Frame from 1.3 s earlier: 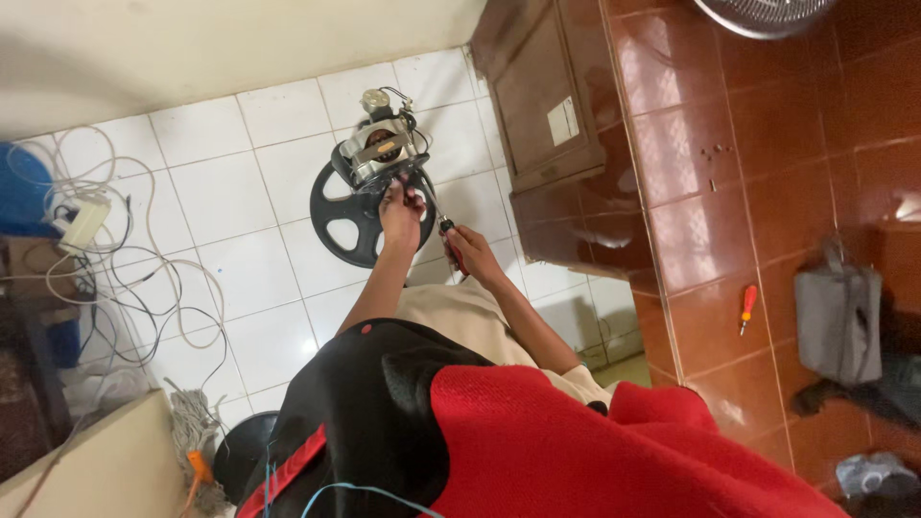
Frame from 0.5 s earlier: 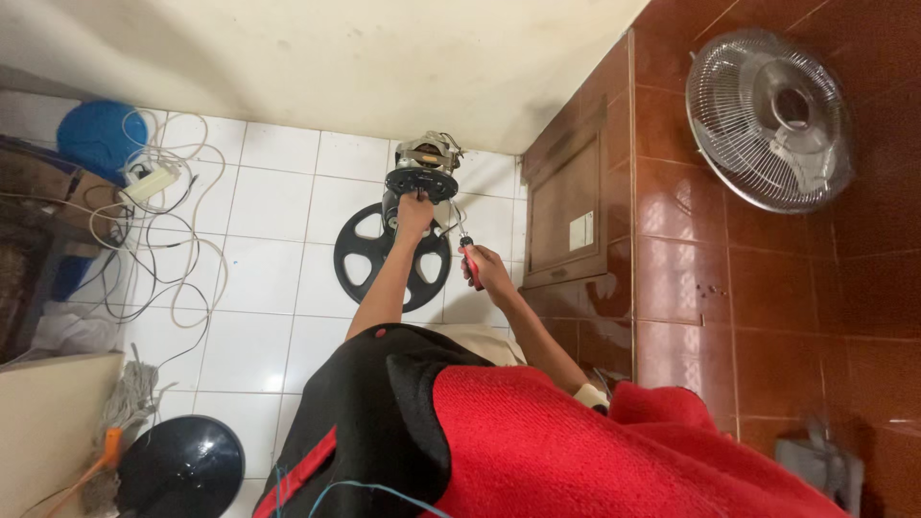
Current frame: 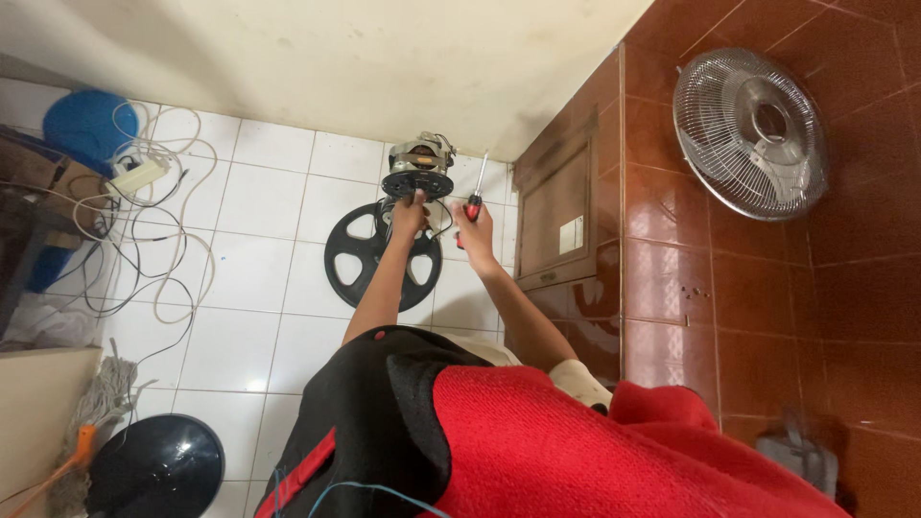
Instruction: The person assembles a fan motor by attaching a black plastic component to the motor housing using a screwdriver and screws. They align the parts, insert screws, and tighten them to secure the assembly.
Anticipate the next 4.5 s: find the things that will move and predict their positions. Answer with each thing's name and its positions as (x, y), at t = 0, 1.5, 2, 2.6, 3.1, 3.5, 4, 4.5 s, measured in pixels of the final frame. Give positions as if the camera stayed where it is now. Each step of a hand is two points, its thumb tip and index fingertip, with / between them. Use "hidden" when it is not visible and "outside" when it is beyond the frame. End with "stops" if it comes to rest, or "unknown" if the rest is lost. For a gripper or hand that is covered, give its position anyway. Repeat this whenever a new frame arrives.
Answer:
red and black screwdriver: (473, 203) (458, 239) (444, 241) (445, 233) stops
left hand: (419, 187)/(425, 194) (400, 193)/(385, 195) (415, 190)/(419, 198) (422, 191)/(428, 199) (426, 192)/(428, 199) (428, 190)/(425, 201) (429, 189)/(435, 194) (428, 188)/(436, 192)
right hand: (455, 206)/(459, 211) (458, 241)/(447, 238) (442, 236)/(438, 245) (447, 234)/(441, 242) (450, 234)/(442, 239) stops

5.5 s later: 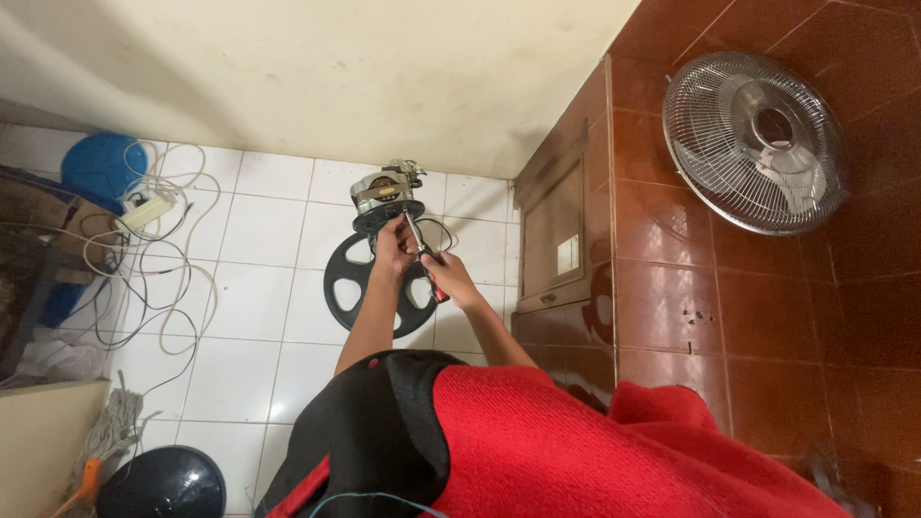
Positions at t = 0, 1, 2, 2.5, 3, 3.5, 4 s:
red and black screwdriver: (424, 253) (426, 269) (423, 261) (422, 276) (425, 268) stops
round black plastic motor cover: (389, 216) (398, 214) (396, 229) (391, 242) (392, 235) stops
metal fan motor on pedestal stand: (381, 190) (386, 190) (383, 201) (376, 214) (377, 207) stops
left hand: (401, 213)/(403, 222) (391, 220)/(401, 215) (394, 227)/(401, 226) (390, 240)/(397, 238) (391, 231)/(394, 228) stops
right hand: (425, 259)/(427, 269) (430, 288)/(434, 266) (426, 285)/(434, 264) (422, 296)/(431, 277) (422, 285)/(431, 268) stops

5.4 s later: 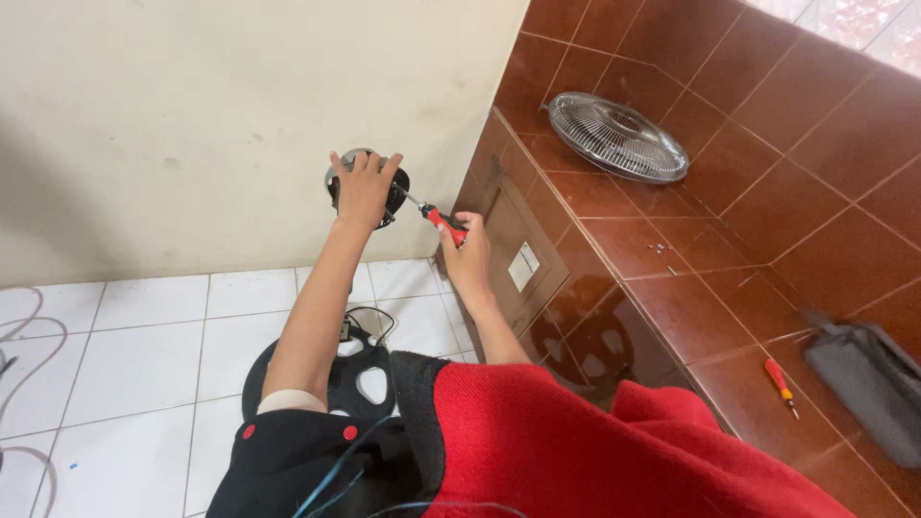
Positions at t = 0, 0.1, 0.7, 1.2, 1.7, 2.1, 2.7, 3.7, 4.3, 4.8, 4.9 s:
red and black screwdriver: (429, 210) (431, 218) (431, 241) (430, 243) (446, 265) (430, 266) (442, 269) (445, 270) (454, 256) stops
round black plastic motor cover: (383, 191) (383, 198) (377, 218) (378, 219) (390, 239) (393, 229) (397, 238) (393, 242) (400, 237) stops
metal fan motor on pedestal stand: (354, 168) (355, 173) (363, 182) (364, 184) (374, 205) (374, 197) (377, 205) (376, 209) (379, 203) (367, 202) (366, 203)
left hand: (378, 188)/(395, 163) (383, 201)/(387, 166) (376, 207)/(367, 186) (380, 211)/(369, 191) (391, 234)/(382, 215) (391, 226)/(384, 204) (397, 234)/(388, 212) (392, 238)/(385, 214) (396, 237)/(409, 209) (395, 232)/(403, 228) (397, 232)/(401, 230)
right hand: (441, 228)/(457, 218) (442, 232)/(460, 222) (440, 258)/(450, 250) (441, 264)/(451, 256) (466, 280)/(481, 277) (446, 294)/(455, 284) (462, 295)/(478, 277) (459, 295)/(481, 266) (465, 282)/(482, 265) stops

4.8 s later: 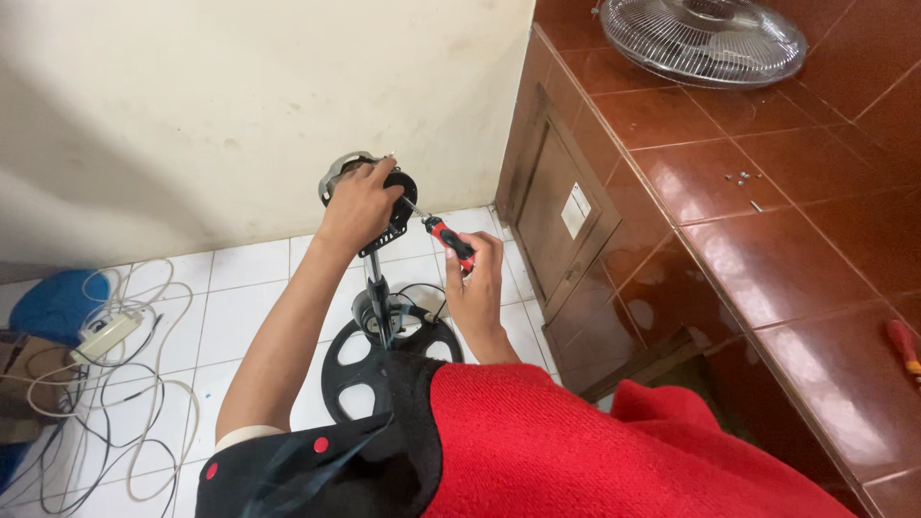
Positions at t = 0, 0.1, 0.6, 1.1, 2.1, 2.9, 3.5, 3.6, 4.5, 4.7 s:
red and black screwdriver: (433, 224) (433, 221) (437, 221) (429, 226) (433, 226) (436, 229) (444, 231) (460, 237) (457, 233) (435, 227)
left hand: (386, 202)/(395, 197) (389, 201)/(393, 198) (393, 201)/(397, 196) (395, 206)/(396, 202) (396, 208)/(397, 201) (393, 207)/(391, 205) (391, 204)/(390, 197) (390, 204)/(391, 200) (387, 321)/(390, 319) (390, 322)/(392, 319)
right hand: (451, 252)/(464, 235) (453, 251)/(471, 233) (460, 247)/(464, 233) (449, 259)/(460, 236) (454, 264)/(471, 237) (456, 255)/(466, 236) (474, 255)/(483, 239) (496, 258)/(498, 247) (432, 245)/(437, 237) (411, 243)/(422, 239)

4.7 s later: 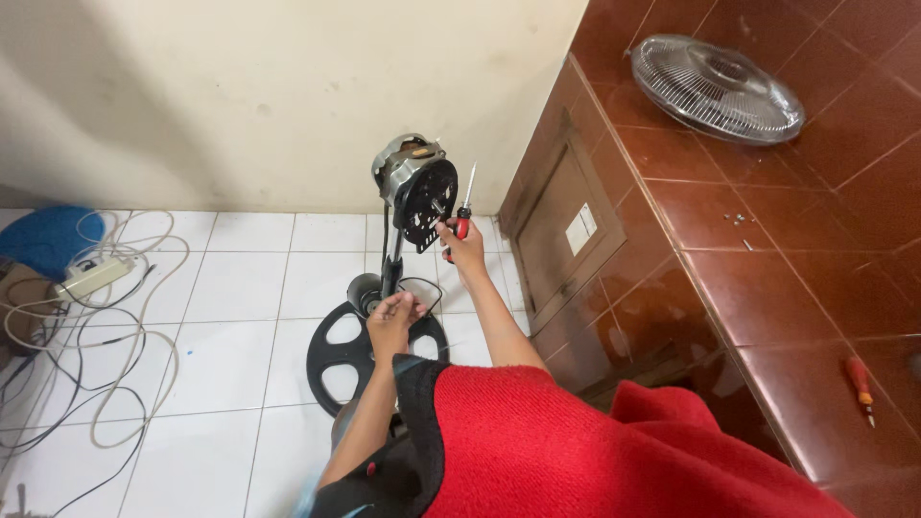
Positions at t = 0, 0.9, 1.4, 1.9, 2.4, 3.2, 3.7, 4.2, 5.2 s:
red and black screwdriver: (463, 214) (451, 205) (446, 204) (449, 202) (446, 204) (445, 207) (443, 207) (445, 206) (448, 235)
round black plastic motor cover: (429, 201) (418, 185) (416, 181) stops
metal fan motor on pedestal stand: (404, 164) (406, 156) (405, 153) (406, 148) stops
left hand: (407, 295)/(408, 292) (395, 206)/(391, 201) (395, 191)/(400, 182) (402, 178)/(405, 168) (396, 178)/(401, 169) (400, 179)/(399, 172) (398, 174)/(384, 153) (398, 175)/(385, 164) (399, 173)/(387, 162)
right hand: (440, 224)/(448, 223) (419, 212)/(434, 212) (415, 210)/(428, 211) (418, 212)/(430, 208) (415, 212)/(428, 212) (414, 213)/(427, 217) (413, 214)/(426, 216) (415, 213)/(428, 215) (447, 253)/(451, 240)

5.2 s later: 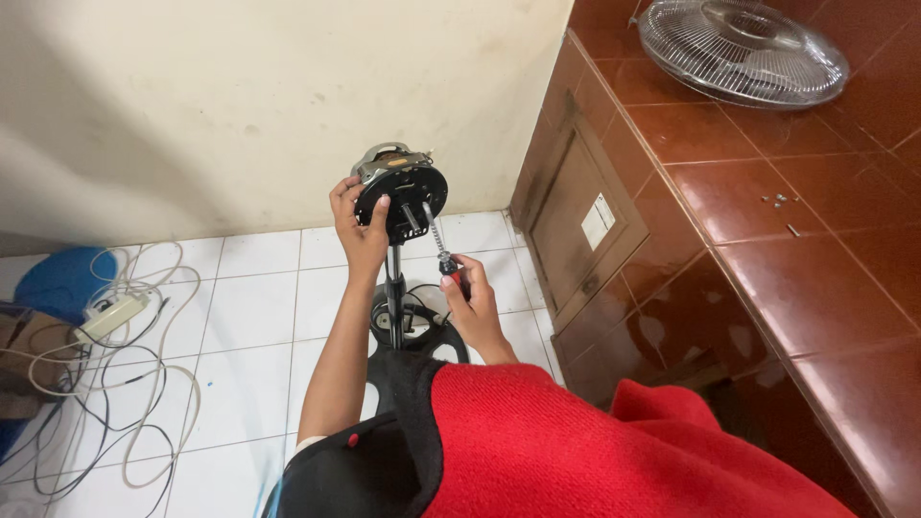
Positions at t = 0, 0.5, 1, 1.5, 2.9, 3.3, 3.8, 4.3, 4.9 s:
red and black screwdriver: (446, 260) (432, 259) (430, 250) (430, 246) (414, 234) (419, 235) (427, 227) (419, 233) (425, 253)
right hand: (447, 281)/(450, 265) (438, 278)/(443, 257) (433, 268)/(439, 245) (434, 266)/(438, 241) (417, 254)/(419, 227) (419, 268)/(447, 255) (432, 262)/(464, 230) (426, 269)/(447, 238) (424, 270)/(438, 249)

